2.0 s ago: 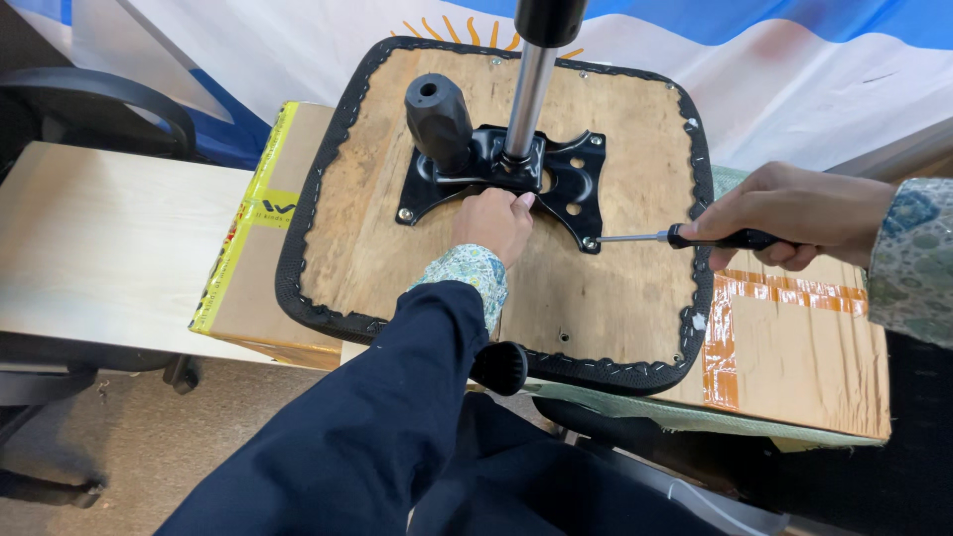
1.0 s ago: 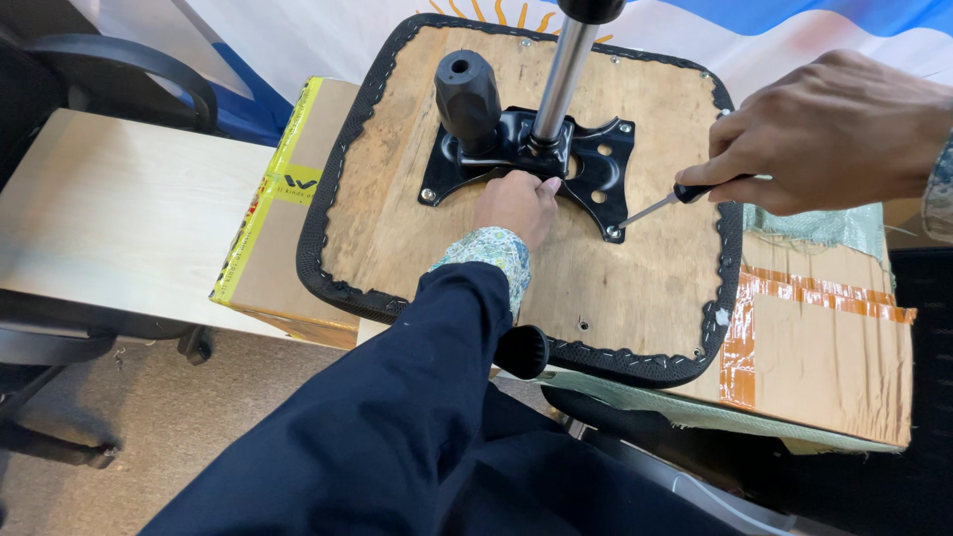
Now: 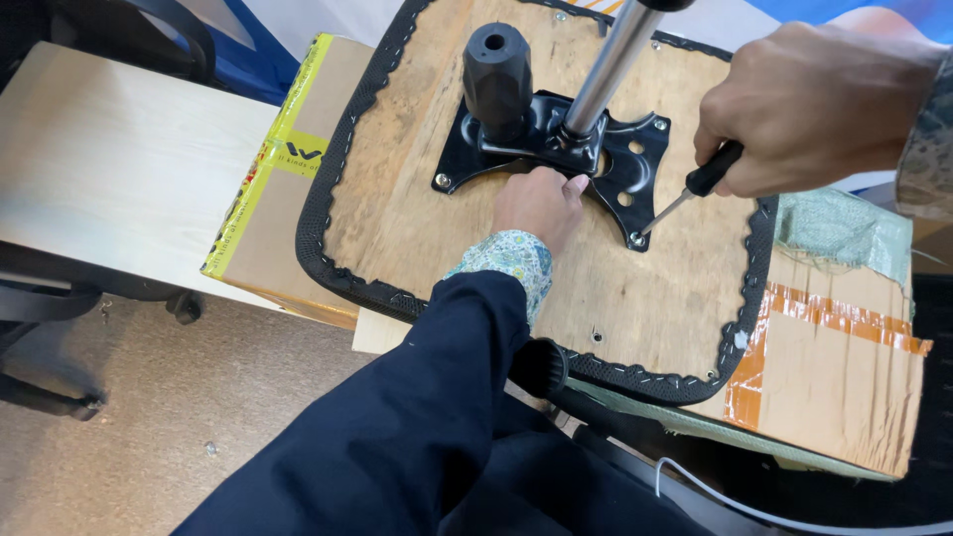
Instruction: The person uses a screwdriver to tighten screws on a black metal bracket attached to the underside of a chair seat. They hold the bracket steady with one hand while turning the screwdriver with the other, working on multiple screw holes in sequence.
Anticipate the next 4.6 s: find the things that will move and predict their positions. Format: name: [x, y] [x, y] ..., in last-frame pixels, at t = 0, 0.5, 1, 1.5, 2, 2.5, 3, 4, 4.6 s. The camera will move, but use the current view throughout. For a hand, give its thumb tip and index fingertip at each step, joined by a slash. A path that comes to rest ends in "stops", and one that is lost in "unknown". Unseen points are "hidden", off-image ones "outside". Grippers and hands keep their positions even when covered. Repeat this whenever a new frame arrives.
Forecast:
black-handled screwdriver: [706, 176] [732, 186] [745, 211] [762, 214] [714, 206] [738, 205] [728, 192] [698, 209] [742, 200]
right hand: [729, 173]/[735, 151] [754, 199]/[781, 179] [757, 210]/[809, 232] [743, 216]/[771, 239] [740, 220]/[747, 196] [726, 200]/[769, 211] [741, 211]/[715, 185] [689, 182]/[710, 179] [752, 215]/[751, 168]

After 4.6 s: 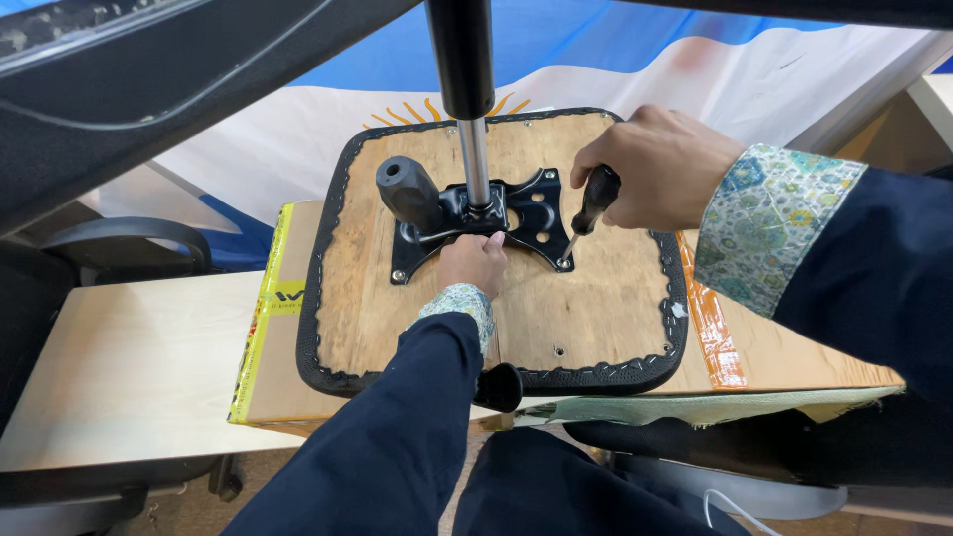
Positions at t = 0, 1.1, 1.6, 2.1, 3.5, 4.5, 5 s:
black-handled screwdriver: [590, 210] [611, 217] [614, 218] [624, 230] [626, 213] [604, 224] [604, 222]
left hand: [502, 234]/[499, 259] [505, 235]/[505, 264] [505, 236]/[505, 265] [507, 235]/[507, 265] [528, 239]/[504, 270] [519, 237]/[504, 266] [517, 236]/[504, 264]
right hand: [599, 218]/[586, 186] [612, 220]/[609, 186] [623, 216]/[618, 193] [627, 188]/[651, 196] [606, 192]/[656, 160] [610, 215]/[626, 171] [608, 196]/[638, 164]

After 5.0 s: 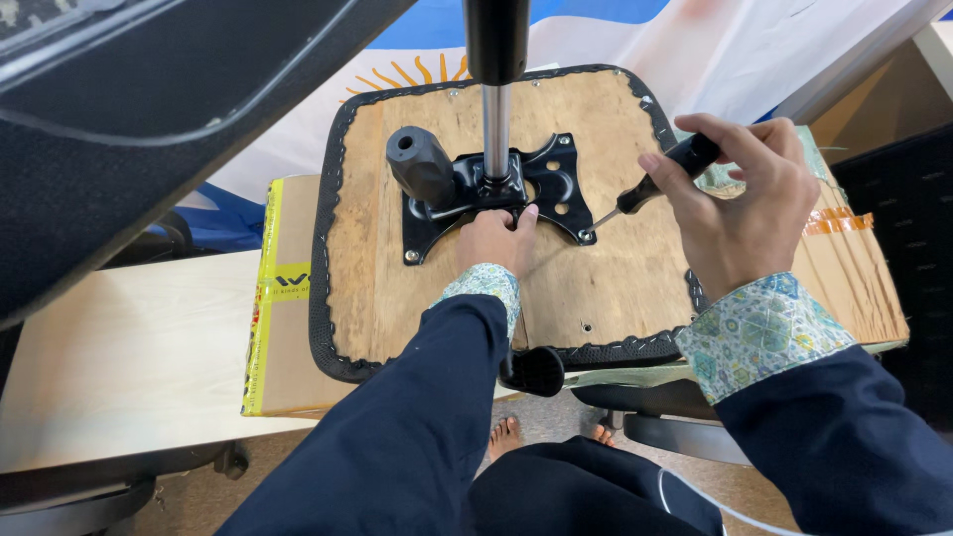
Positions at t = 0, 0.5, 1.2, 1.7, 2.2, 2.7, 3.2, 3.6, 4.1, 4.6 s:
black-handled screwdriver: [643, 191] [639, 179] [639, 169] [637, 171] [640, 173] [629, 176] [634, 182] [638, 175] [633, 180] [642, 181]
right hand: [649, 163]/[684, 126] [657, 156]/[684, 113] [668, 141]/[679, 85] [650, 141]/[670, 97] [648, 133]/[677, 107] [644, 145]/[653, 99] [641, 152]/[664, 114] [643, 140]/[667, 90] [655, 162]/[677, 91] [659, 151]/[692, 108]

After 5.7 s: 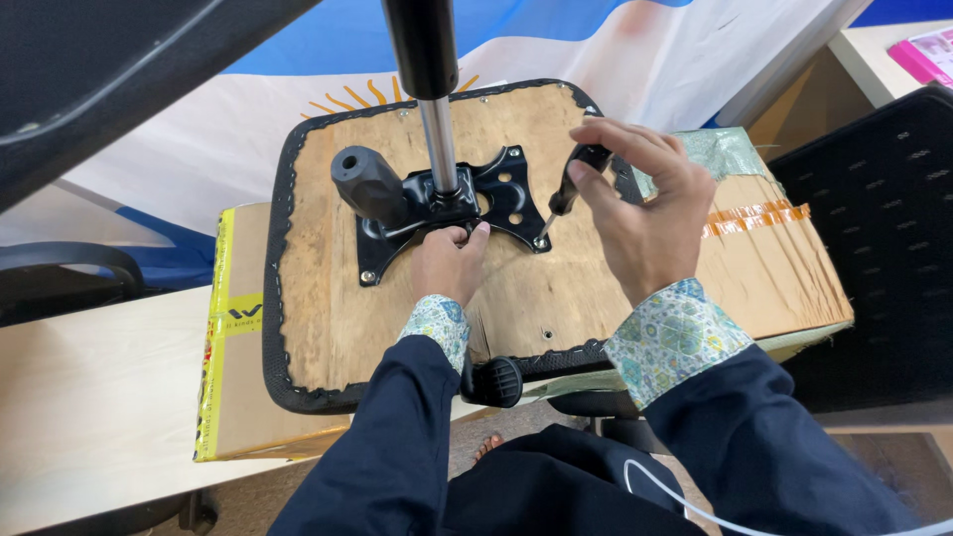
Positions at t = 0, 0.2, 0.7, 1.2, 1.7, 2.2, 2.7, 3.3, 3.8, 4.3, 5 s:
black-handled screwdriver: [567, 192] [564, 198] [577, 191] [567, 184] [570, 205] [593, 210] [603, 205] [586, 199] [577, 206] [575, 206] [589, 196]
right hand: [576, 172]/[582, 131] [552, 176]/[568, 154] [565, 177]/[599, 141] [559, 180]/[578, 126] [548, 170]/[578, 154] [575, 176]/[626, 160] [597, 203]/[630, 140] [575, 157]/[605, 146] [570, 183]/[591, 162] [558, 200]/[579, 148] [577, 180]/[609, 139]

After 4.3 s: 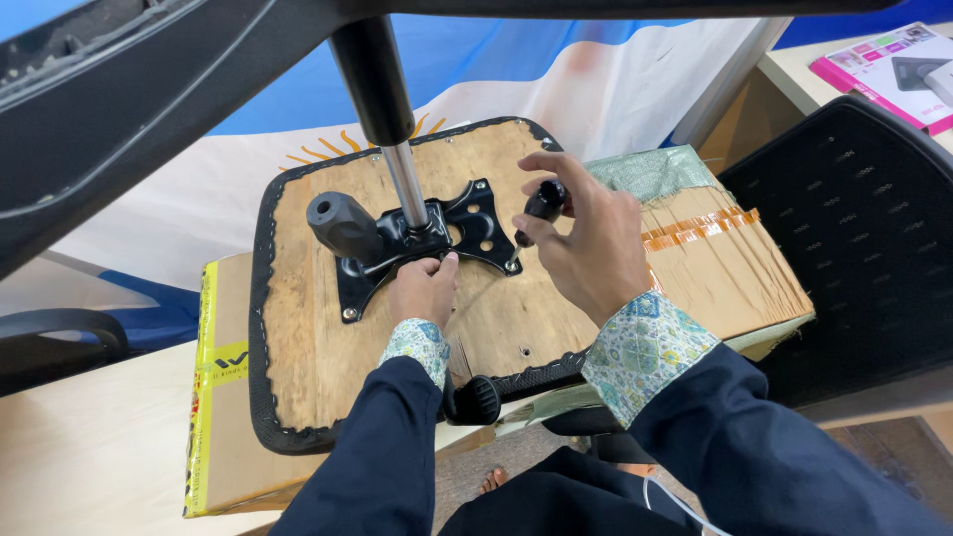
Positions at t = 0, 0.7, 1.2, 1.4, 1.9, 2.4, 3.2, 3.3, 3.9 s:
black-handled screwdriver: [533, 223] [546, 214] [534, 223] [526, 224] [514, 213] [525, 206] [539, 186] [542, 192] [543, 199]
right hand: [517, 219]/[531, 172] [534, 201]/[559, 162] [516, 183]/[545, 173] [501, 205]/[544, 166] [504, 197]/[521, 156] [524, 192]/[525, 139] [517, 185]/[525, 145] [516, 182]/[532, 144] [528, 171]/[546, 131]

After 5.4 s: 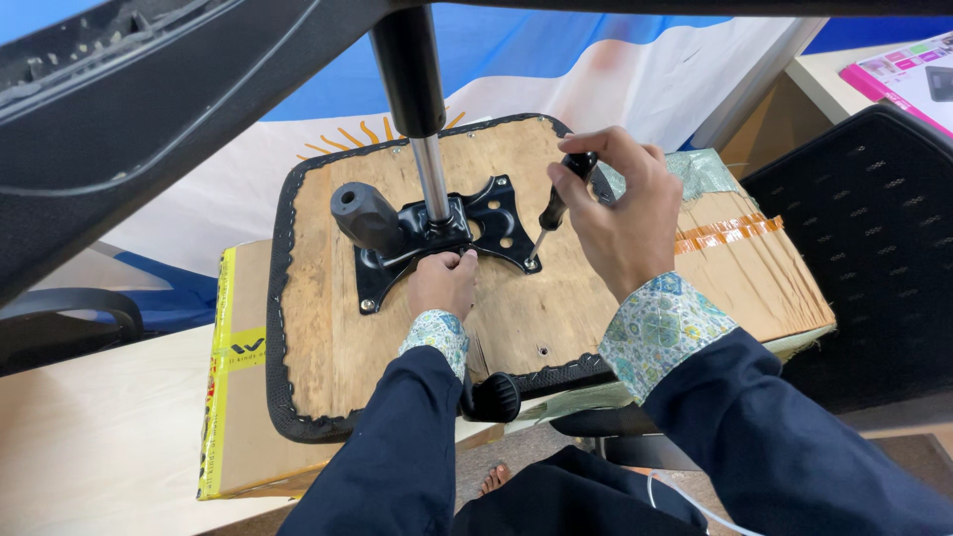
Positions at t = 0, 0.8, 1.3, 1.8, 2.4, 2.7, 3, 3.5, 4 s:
right hand: [557, 173]/[567, 150] [538, 185]/[562, 148] [544, 169]/[568, 132] [533, 181]/[558, 146] [572, 187]/[597, 147] [575, 186]/[588, 133] [560, 184]/[583, 144] [542, 181]/[566, 144] [544, 195]/[556, 160]

